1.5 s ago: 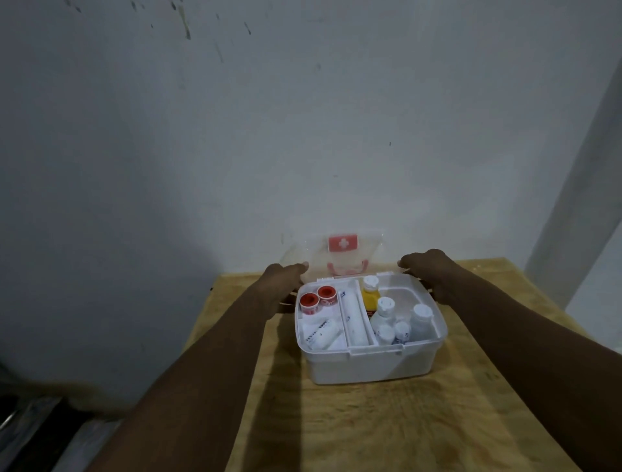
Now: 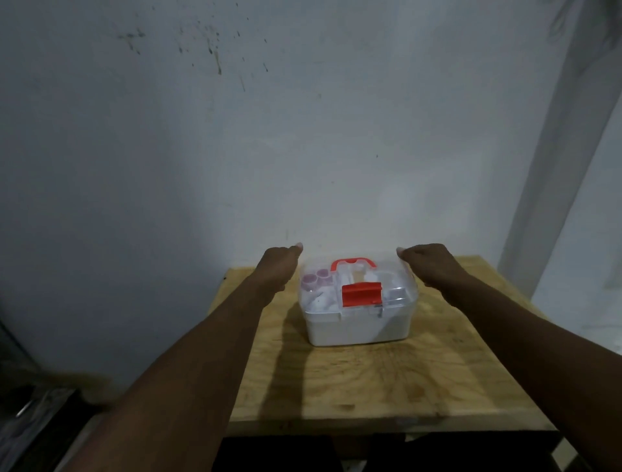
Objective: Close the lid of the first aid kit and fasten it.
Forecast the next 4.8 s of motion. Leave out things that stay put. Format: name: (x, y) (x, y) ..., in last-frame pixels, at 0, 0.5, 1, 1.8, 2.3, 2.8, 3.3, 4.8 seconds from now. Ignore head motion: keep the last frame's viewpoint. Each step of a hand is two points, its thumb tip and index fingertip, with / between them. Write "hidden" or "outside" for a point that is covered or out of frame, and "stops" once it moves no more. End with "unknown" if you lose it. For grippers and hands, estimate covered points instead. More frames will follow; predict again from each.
white plastic first aid kit with clear lid and red latch: (359, 303) (357, 303) (356, 304) (355, 303) (358, 303) (372, 297) (373, 253) (364, 255)
left hand: (299, 242)/(299, 257) (330, 267)/(322, 252) (332, 269)/(323, 252) (332, 268)/(323, 252) (309, 256)/(294, 257) (321, 257)/(326, 275) (334, 227)/(329, 237) (353, 253)/(340, 233)
right hand: (399, 249)/(399, 258) (380, 267)/(378, 256) (368, 294)/(374, 263) (364, 317)/(374, 263) (405, 260)/(419, 259) (418, 263)/(410, 270) (414, 231)/(411, 233) (370, 258)/(379, 236)

